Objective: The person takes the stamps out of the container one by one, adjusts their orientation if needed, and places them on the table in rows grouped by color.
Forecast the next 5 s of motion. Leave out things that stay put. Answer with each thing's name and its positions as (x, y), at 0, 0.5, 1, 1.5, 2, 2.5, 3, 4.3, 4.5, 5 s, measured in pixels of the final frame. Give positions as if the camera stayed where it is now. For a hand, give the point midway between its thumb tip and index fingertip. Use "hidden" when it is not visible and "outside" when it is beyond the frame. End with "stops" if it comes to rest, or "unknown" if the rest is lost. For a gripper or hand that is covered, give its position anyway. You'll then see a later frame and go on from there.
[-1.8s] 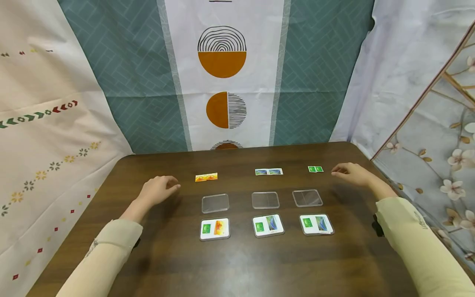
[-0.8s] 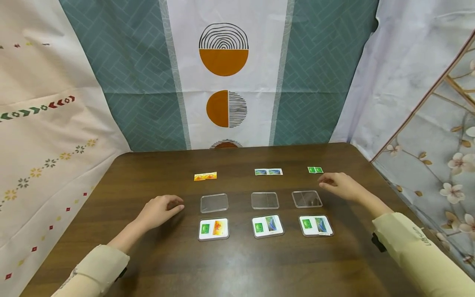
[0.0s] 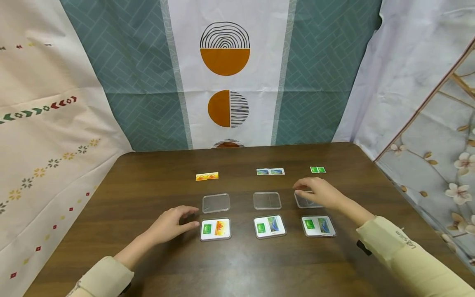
left hand: (196, 218) (200, 228) stops
right hand: (293, 191) (274, 195) (254, 207) (227, 215) (212, 228) (205, 231) stops

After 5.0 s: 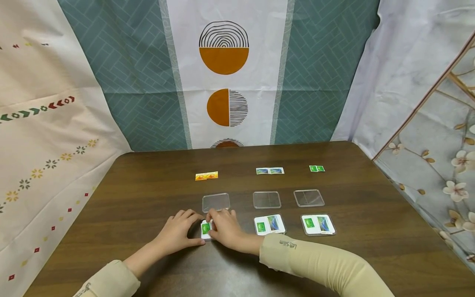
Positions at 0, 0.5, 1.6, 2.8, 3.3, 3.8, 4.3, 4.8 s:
small green stamp: (206, 229) (205, 230) (210, 226) (229, 219) (238, 213) (253, 204) (270, 190) (285, 174)
right hand: (206, 228) (207, 228) (211, 225) (229, 219) (239, 213) (254, 204) (271, 189) (286, 174)

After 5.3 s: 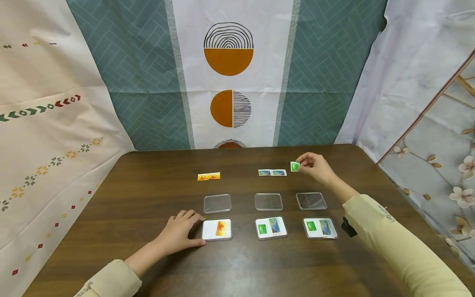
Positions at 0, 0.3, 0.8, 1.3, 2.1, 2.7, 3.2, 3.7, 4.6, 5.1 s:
small green stamp: (295, 167) (299, 168) (305, 159) (307, 160) (310, 171) stops
right hand: (296, 166) (300, 167) (306, 158) (310, 158) (312, 169) stops

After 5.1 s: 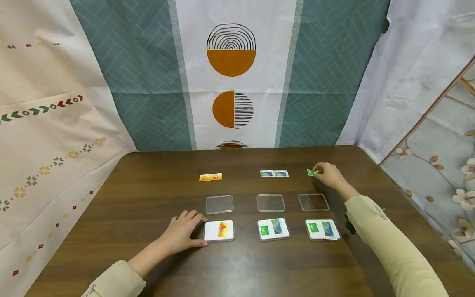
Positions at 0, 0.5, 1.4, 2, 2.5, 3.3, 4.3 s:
right hand: (312, 174) (310, 178) (294, 187) (272, 199) (258, 205) (236, 219) (226, 229)

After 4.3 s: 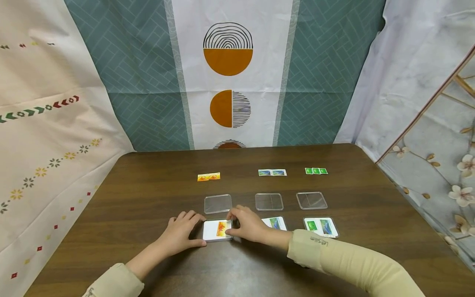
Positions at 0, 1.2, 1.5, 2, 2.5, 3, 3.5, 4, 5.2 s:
orange and yellow stamp: (222, 229) (222, 229) (222, 229) (222, 229) (222, 229) (223, 228) (222, 229) (223, 228) (232, 213)
right hand: (224, 228) (223, 229) (223, 229) (223, 230) (223, 231) (224, 229) (224, 227) (224, 225) (232, 210)

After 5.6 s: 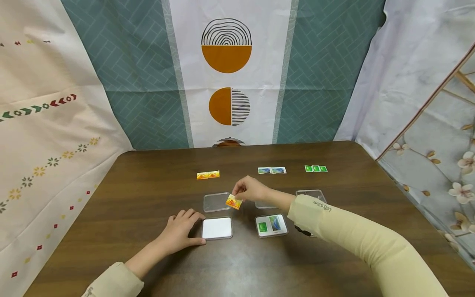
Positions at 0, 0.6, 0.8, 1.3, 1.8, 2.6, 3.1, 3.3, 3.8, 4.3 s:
orange and yellow stamp: (234, 201) (232, 187) (233, 183) (232, 172) (225, 172) stops
right hand: (232, 199) (230, 183) (230, 179) (228, 169) (222, 169) stops

